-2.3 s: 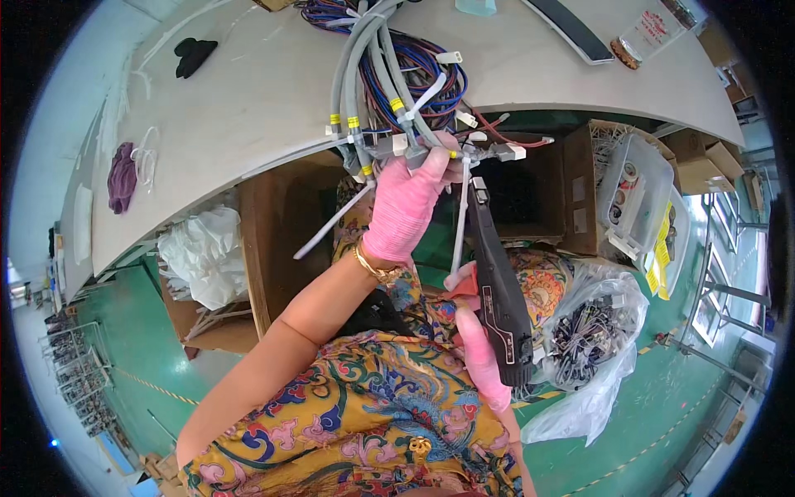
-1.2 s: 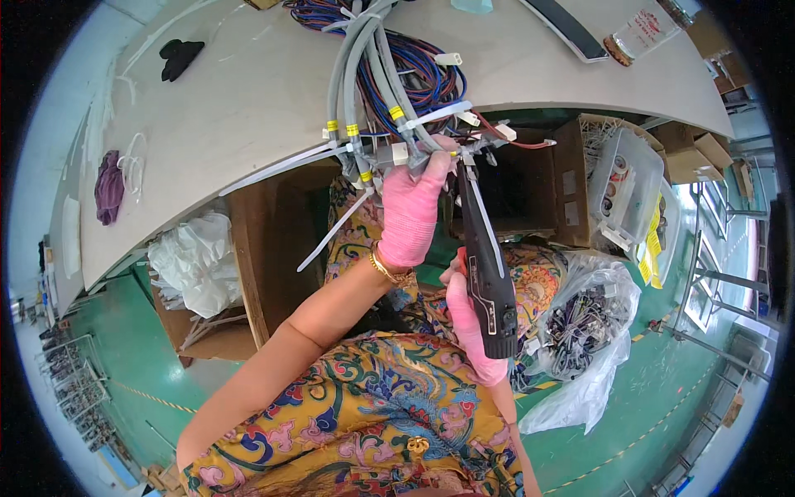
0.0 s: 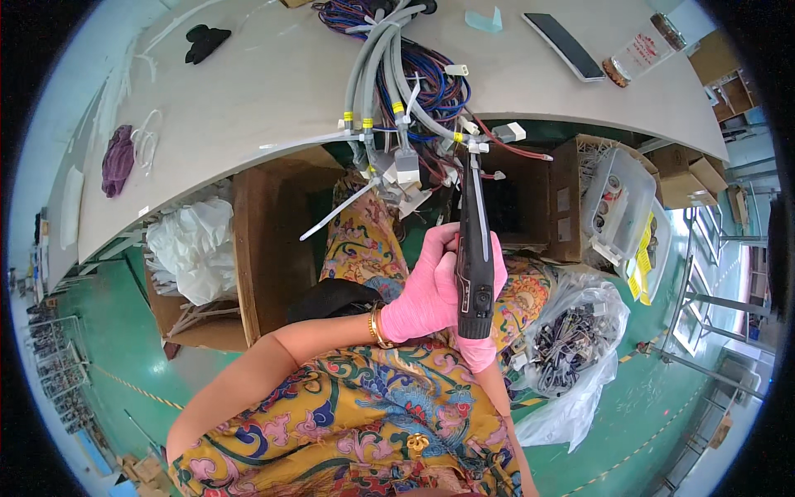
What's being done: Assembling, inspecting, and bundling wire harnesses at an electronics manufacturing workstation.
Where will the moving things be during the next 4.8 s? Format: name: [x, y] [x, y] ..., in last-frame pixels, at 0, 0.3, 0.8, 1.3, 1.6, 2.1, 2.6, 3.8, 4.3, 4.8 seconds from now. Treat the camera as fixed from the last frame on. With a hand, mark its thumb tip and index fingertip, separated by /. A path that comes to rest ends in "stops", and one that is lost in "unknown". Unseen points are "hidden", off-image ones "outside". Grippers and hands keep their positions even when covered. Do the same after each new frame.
black and red cable tie gun: [475, 258] [475, 262] [431, 288] [514, 305] [530, 305] [515, 270] [495, 247] [474, 236] [450, 238] [450, 238]
white cable tie tail: [481, 211] [480, 212] [436, 233] [331, 219] hidden hidden hidden hidden hidden hidden
white cable tie tail: [412, 97] [412, 97] [412, 97] [412, 97] [412, 97] [410, 131] [437, 188] [473, 176] [452, 179] [449, 182]
left hand: [466, 266]/[465, 234] [486, 287]/[471, 236] [446, 255]/[442, 235] [322, 248]/[310, 232] [241, 158]/[258, 158] [400, 111]/[410, 100] [423, 126]/[417, 114] [440, 294]/[424, 202] [428, 207]/[454, 222] [453, 255]/[450, 220]
right hand: [443, 253]/[460, 244] [441, 261]/[462, 251] [444, 302]/[456, 268] [468, 314]/[496, 277] [495, 346]/[494, 280] [498, 320]/[467, 253] [454, 276]/[454, 220] [450, 213]/[450, 216] [459, 216]/[446, 229] [430, 233]/[434, 225]

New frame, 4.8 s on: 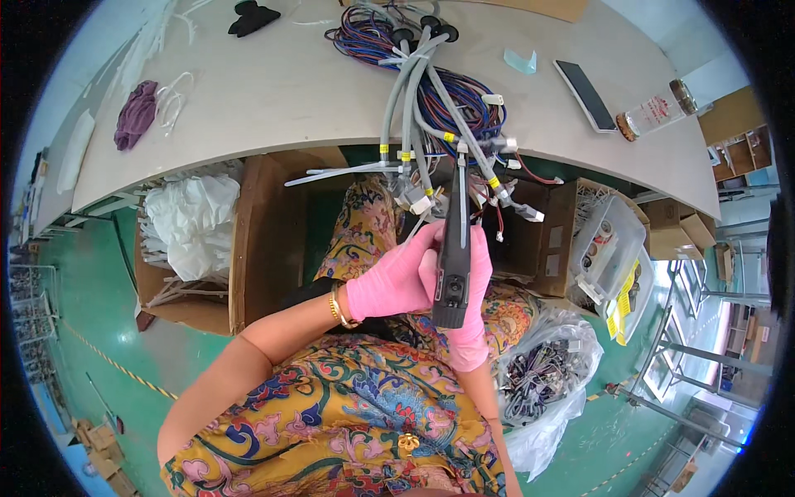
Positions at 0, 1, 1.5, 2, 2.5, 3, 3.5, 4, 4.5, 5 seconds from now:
black and red cable tie gun: [455, 255] [461, 257] [454, 256] [453, 253] [454, 249] [429, 284] [500, 302] [499, 306] [508, 278] [504, 261]
wire harness bundle with gray sleeves: [435, 102] [435, 102] [435, 102] [435, 102] [435, 102] [435, 102] [435, 102] [442, 101] [445, 86] [440, 77]
white cable tie tail: [463, 203] [463, 203] [446, 196] [451, 194] [453, 197] [430, 233] [305, 231] hidden hidden hidden
white cable tie tail: [338, 174] [338, 174] [338, 174] [338, 174] [338, 174] [338, 174] [338, 174] [338, 174] [458, 197] [496, 200]
left hand: [456, 271]/[457, 238] [450, 258]/[463, 251] [448, 301]/[446, 242] [454, 300]/[454, 232] [451, 293]/[452, 238] [419, 280]/[408, 266] [276, 238]/[268, 221] [410, 144]/[426, 144] [456, 135]/[456, 124] [465, 132]/[452, 122]
right hand: [438, 247]/[442, 241] [463, 238]/[447, 248] [437, 247]/[443, 245] [441, 244]/[445, 240] [445, 238]/[445, 241] [424, 280]/[446, 255] [452, 332]/[472, 285] [487, 351]/[467, 282] [477, 308]/[478, 248] [462, 282]/[478, 229]

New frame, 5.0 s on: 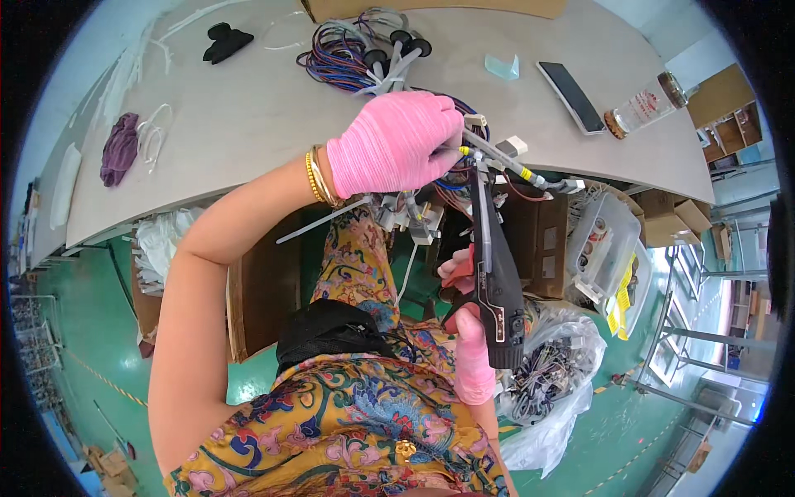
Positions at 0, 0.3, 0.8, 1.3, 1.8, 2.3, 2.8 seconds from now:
black and red cable tie gun: [497, 283] [501, 259] [466, 281] [451, 268] [447, 268] [442, 277] [442, 282]
wire harness bundle with gray sleeves: [420, 94] [416, 93] [405, 124] stops
white cable tie tail: [484, 221] [498, 203] [468, 220] [451, 211] [450, 210] [444, 218] [449, 224]
left hand: [449, 151]/[435, 142] [446, 146]/[437, 139] [479, 336]/[481, 248] [468, 305]/[444, 249] [458, 308]/[440, 234] [459, 300]/[436, 260] [459, 322]/[443, 247]
right hand: [455, 309]/[468, 250] [464, 281]/[476, 227] [430, 304]/[469, 259] [432, 263]/[442, 253] [416, 272]/[439, 247] [431, 266]/[435, 259] [414, 279]/[441, 256]

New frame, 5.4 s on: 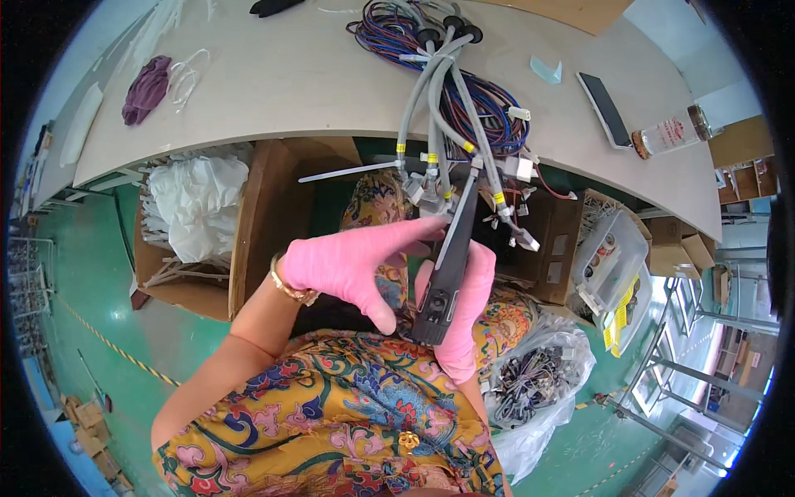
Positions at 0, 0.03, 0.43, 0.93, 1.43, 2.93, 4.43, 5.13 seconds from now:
black and red cable tie gun: [445, 273] [442, 276] [455, 280] [512, 315] [496, 310] [456, 290] [418, 287] [482, 297]
white cable tie tail: [456, 221] [455, 223] [411, 218] hidden hidden hidden hidden hidden
white cable tie tail: [348, 171] [348, 171] [348, 171] [348, 171] [410, 201] [459, 238] [407, 225] [384, 207]
left hand: [419, 322]/[452, 234] [409, 325]/[444, 235] [388, 251]/[369, 274] [376, 147]/[386, 154] [456, 157]/[457, 153] [405, 329]/[457, 244] [427, 336]/[431, 262] [437, 163]/[439, 168]
right hand: [434, 263]/[459, 241] [436, 264]/[461, 242] [444, 279]/[472, 253] [482, 348]/[475, 300] [453, 335]/[455, 292] [448, 280]/[447, 267] [416, 280]/[420, 270] [447, 300]/[470, 273]

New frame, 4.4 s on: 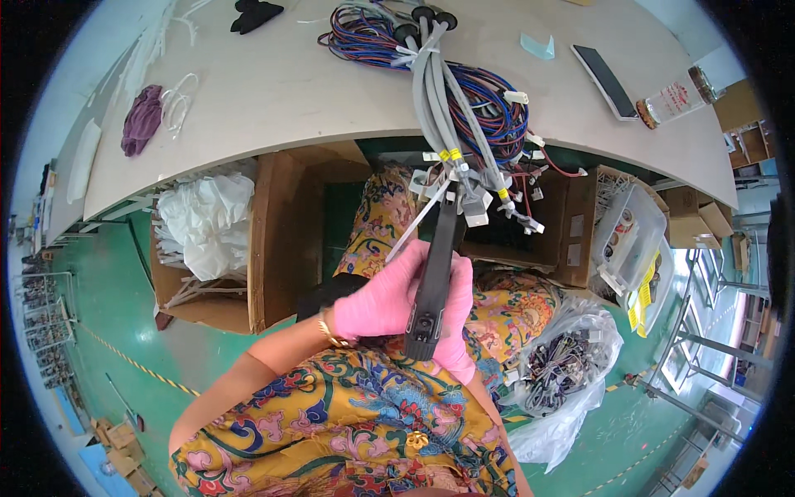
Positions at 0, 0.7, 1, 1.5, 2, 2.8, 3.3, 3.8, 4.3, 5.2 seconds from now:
black and red cable tie gun: [432, 286] [498, 290] [517, 283] [521, 290] [496, 309] [478, 302] [478, 294] [472, 290] [481, 296] [465, 291]
white cable tie tail: [416, 224] [391, 208] [346, 196] [334, 196] [413, 231] [483, 253] [483, 250] [477, 245] [489, 246] [476, 250]
left hand: [445, 335]/[444, 259] [438, 157]/[441, 162] [412, 147]/[427, 157] [415, 153]/[421, 176] [449, 157]/[469, 161] [476, 176]/[488, 166] [473, 171]/[486, 164] [469, 167]/[481, 164] [446, 368]/[483, 258] [461, 251]/[460, 270]
right hand: [430, 279]/[433, 268] [463, 296]/[484, 267] [478, 288]/[498, 254] [484, 292]/[500, 260] [450, 331]/[469, 281] [438, 307]/[454, 274] [444, 298]/[458, 271] [442, 297]/[453, 269] [464, 288]/[475, 275] [467, 273]/[454, 284]

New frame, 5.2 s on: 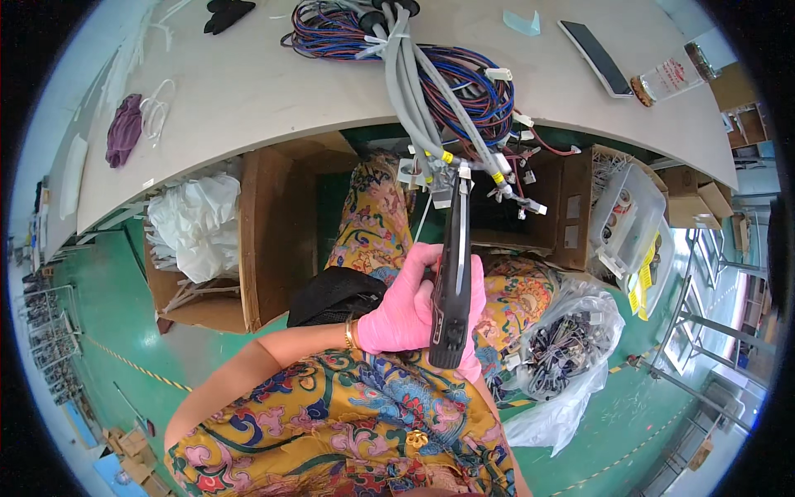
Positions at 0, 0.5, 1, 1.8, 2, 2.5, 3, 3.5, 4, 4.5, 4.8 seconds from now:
black and red cable tie gun: [452, 283] [408, 314] [432, 303] [548, 311] [546, 312] [548, 311] [550, 309] [550, 311] [554, 311] [555, 312] [551, 321]
white cable tie tail: [462, 239] [403, 293] [364, 212] hidden hidden hidden hidden hidden hidden hidden hidden
left hand: [445, 242]/[444, 262] [406, 266]/[414, 243] [344, 236]/[341, 229] [431, 166]/[400, 174] [429, 160]/[414, 174] [419, 167]/[435, 171] [450, 176]/[441, 173] [456, 191]/[450, 172] [429, 192]/[440, 170] [386, 184]/[384, 167] [417, 206]/[413, 167]
right hand: [454, 263]/[441, 276] [416, 315]/[429, 285] [433, 311]/[454, 276] [507, 323]/[521, 283] [503, 321]/[519, 284] [507, 327]/[521, 282] [512, 325]/[523, 282] [514, 327]/[526, 282] [515, 329]/[528, 282] [515, 331]/[528, 282] [510, 347]/[522, 292]

